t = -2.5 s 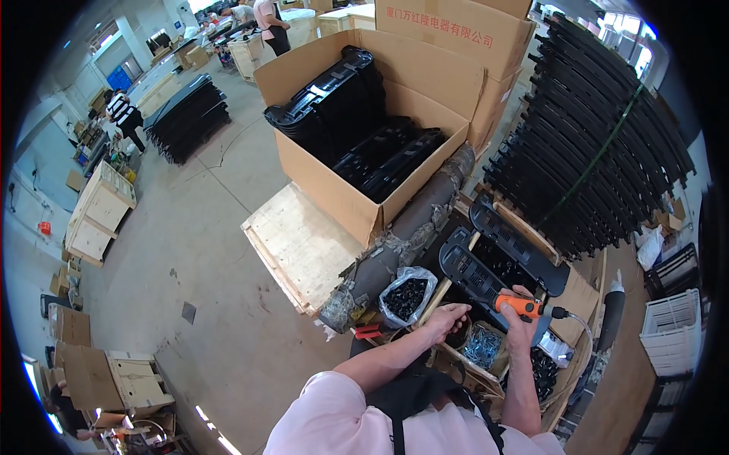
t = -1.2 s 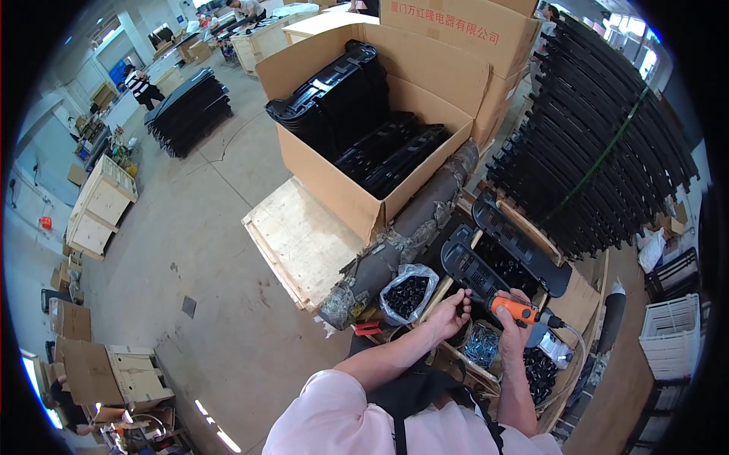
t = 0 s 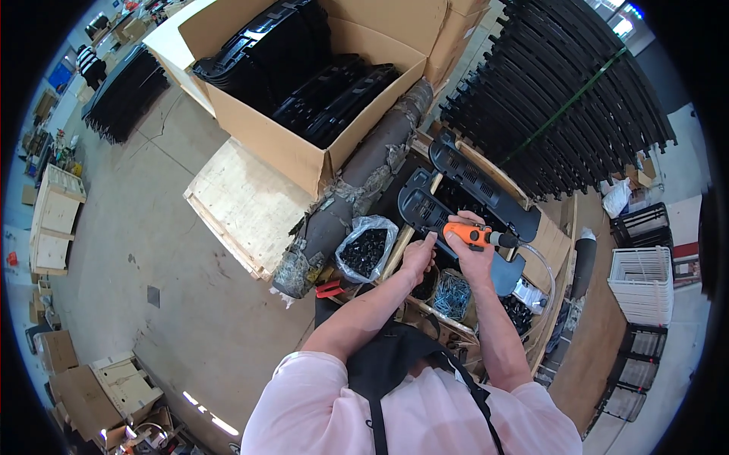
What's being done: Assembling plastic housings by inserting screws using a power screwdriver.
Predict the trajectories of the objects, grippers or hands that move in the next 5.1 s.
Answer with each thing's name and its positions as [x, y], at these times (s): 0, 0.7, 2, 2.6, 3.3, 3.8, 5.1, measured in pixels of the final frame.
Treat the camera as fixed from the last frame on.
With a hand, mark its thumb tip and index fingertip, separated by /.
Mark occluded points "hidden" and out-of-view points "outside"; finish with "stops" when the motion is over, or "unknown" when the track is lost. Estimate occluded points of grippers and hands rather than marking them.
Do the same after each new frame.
orange power screwdriver: [470, 234] [467, 234] [506, 304] [480, 334] [500, 257] [533, 267] [522, 297]
black vented plastic housing: [444, 223] [442, 221] [458, 244] [458, 244] [461, 229] [488, 208] [493, 206]
black vented plastic housing: [484, 190] [484, 190] [484, 190] [489, 193] [476, 199] [453, 248] [457, 253]
left hand: [433, 233]/[435, 248] [431, 234]/[435, 249] [437, 249]/[441, 262] [471, 187]/[469, 197] [423, 191]/[420, 208] [409, 240]/[406, 255] [441, 273]/[443, 280]
right hand: [450, 236]/[461, 215] [445, 236]/[455, 214] [494, 303]/[502, 288] [471, 329]/[482, 317] [486, 240]/[491, 237] [515, 261]/[521, 253] [518, 294]/[519, 278]

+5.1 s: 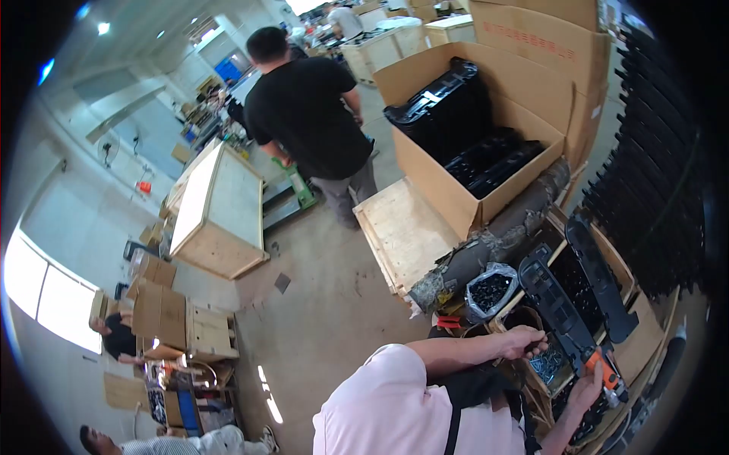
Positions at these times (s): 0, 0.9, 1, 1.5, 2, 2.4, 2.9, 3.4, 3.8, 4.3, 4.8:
orange power screwdriver: [603, 371] [591, 384] [588, 384] [584, 382] [585, 381] [586, 382] [591, 382] [605, 397] [601, 392] [595, 387] [591, 377]
left hand: [543, 332]/[544, 340] [560, 333]/[559, 342] [560, 335]/[559, 344] [556, 334]/[556, 342] [555, 332]/[557, 340] [557, 335]/[559, 342] [562, 338]/[565, 351] [551, 338]/[545, 349] [564, 354]/[551, 362] stops
right hand: [600, 365]/[607, 352] [586, 376]/[599, 365] [584, 377]/[598, 366] [579, 374]/[593, 363] [580, 373]/[594, 362] [581, 374]/[595, 363] [585, 377]/[599, 367] [598, 387]/[613, 378] [592, 383]/[607, 374] [584, 378]/[599, 368] [580, 373]/[591, 361]

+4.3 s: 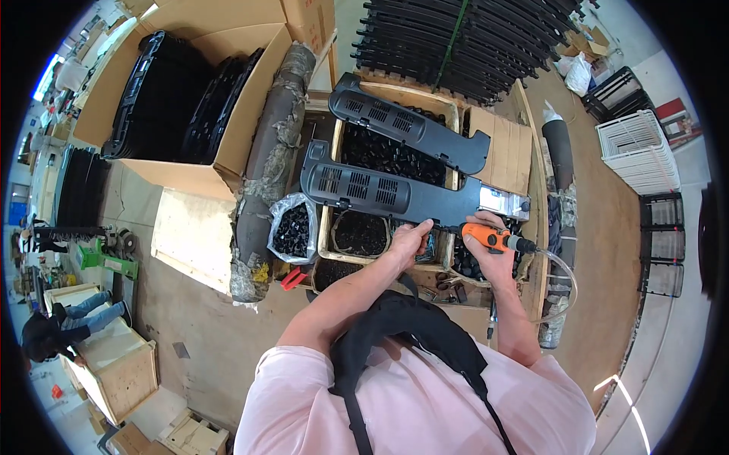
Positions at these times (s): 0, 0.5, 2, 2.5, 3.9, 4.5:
orange power screwdriver: [489, 238] [476, 232] [493, 226] [503, 229] [464, 225] [488, 210]
black vented plastic housing: [391, 195] [393, 191] [382, 196] [389, 199] [388, 194] [370, 193]
left hand: [431, 221]/[425, 235] [432, 221]/[425, 236] [420, 209]/[429, 215] [427, 210]/[443, 222] [407, 211]/[413, 225] [415, 215]/[421, 221]
right hand: [468, 238]/[478, 216] [458, 237]/[462, 216] [477, 225]/[480, 207] [489, 225]/[493, 209] [445, 229]/[449, 211] [470, 215]/[472, 194]

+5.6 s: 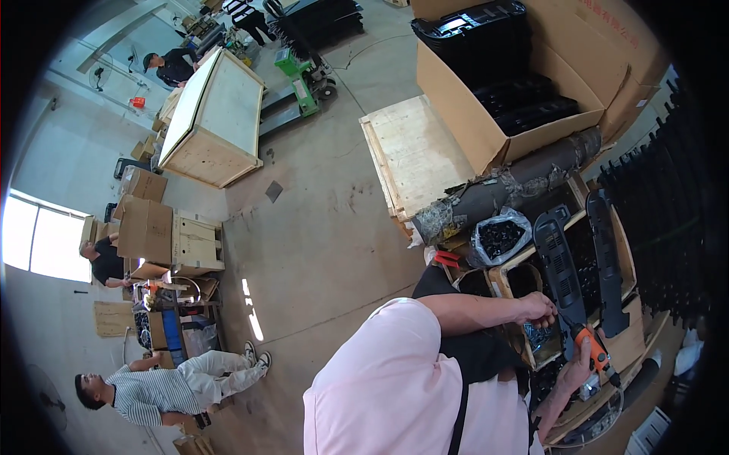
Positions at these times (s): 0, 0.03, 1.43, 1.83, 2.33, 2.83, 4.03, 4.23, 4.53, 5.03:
orange power screwdriver: [593, 350] [594, 350] [583, 329] [589, 325] [597, 322] [602, 301] [574, 286] [578, 283] [594, 298] [593, 306]
black vented plastic housing: [563, 279] [563, 279] [563, 279] [563, 279] [563, 279] [563, 279] [563, 265] [558, 258] [562, 271] [562, 271]
left hand: [553, 313]/[555, 316] [553, 313]/[555, 316] [544, 281]/[548, 287] [551, 280]/[554, 287] [561, 276]/[567, 283] [538, 268]/[542, 278] [547, 261]/[540, 283] [546, 258]/[539, 280] [540, 270]/[542, 281] [542, 279]/[547, 283]
right hand: [589, 341]/[598, 331] [589, 340]/[598, 330] [580, 318]/[590, 309] [585, 316]/[594, 306] [594, 313]/[603, 303] [590, 290]/[606, 279] [557, 281]/[568, 266] [561, 279]/[576, 261] [578, 291]/[594, 273] [584, 296]/[597, 282]

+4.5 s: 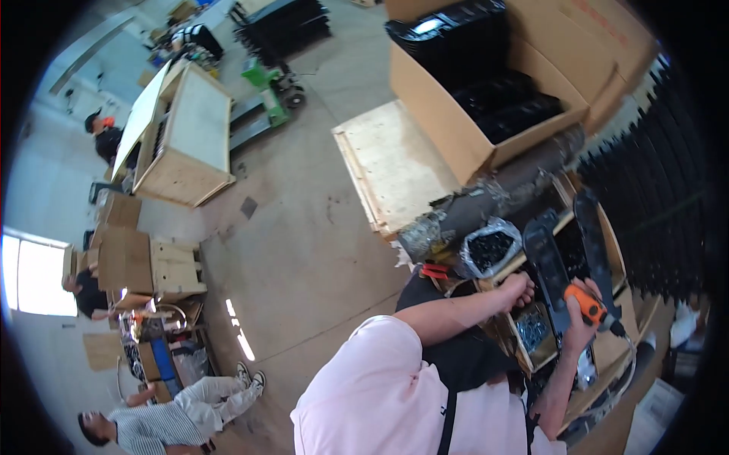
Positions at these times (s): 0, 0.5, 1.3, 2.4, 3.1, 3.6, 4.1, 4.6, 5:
orange power screwdriver: [587, 305] [586, 310] [583, 313] [571, 282] [558, 271] [559, 276] [592, 358] [500, 408] [487, 366]
black vented plastic housing: [551, 276] [551, 276] [551, 276] [548, 267] [549, 266] [550, 288] [551, 293] [561, 301] [558, 300]
left hand: [528, 275]/[531, 286] [532, 285]/[537, 288] [535, 276]/[540, 282] [538, 275]/[531, 291] [535, 275]/[529, 290] [535, 276]/[528, 291] [534, 273]/[525, 289] [538, 313]/[547, 297] [534, 296]/[570, 281]
right hand: [571, 299]/[586, 281] [576, 302]/[588, 287] [574, 305]/[586, 292] [553, 278]/[568, 262] [543, 272]/[554, 253] [545, 280]/[554, 258] [577, 352]/[594, 337] [498, 399]/[496, 396] [485, 360]/[482, 356]

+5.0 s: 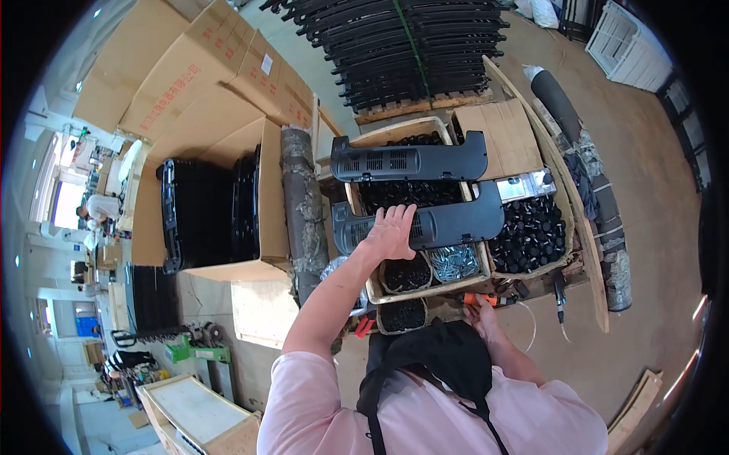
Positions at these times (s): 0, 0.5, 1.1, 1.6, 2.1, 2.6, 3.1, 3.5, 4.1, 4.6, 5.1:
black vented plastic housing: [410, 162] hidden hidden [351, 265] [321, 318] [257, 217] [243, 197] stops
black vented plastic housing: [421, 226] [407, 162] [399, 179] [341, 260] [320, 311] hidden hidden hidden hidden hidden hidden
left hand: [409, 253]/[409, 204] [390, 185]/[397, 142] [395, 217]/[382, 163] [353, 312]/[336, 254] [276, 310]/[283, 281] [282, 333]/[290, 334] [323, 379]/[325, 378] [320, 360]/[325, 359] [314, 357]/[318, 356] [185, 269]/[175, 269] [186, 226]/[168, 225]
right hand: [478, 295]/[474, 295] [483, 319]/[478, 321] [472, 286]/[467, 280] [397, 299]/[362, 288] [370, 296]/[351, 281] [269, 218]/[281, 214] [247, 189]/[256, 184] [248, 201]/[266, 192] [256, 251]/[257, 248] stops

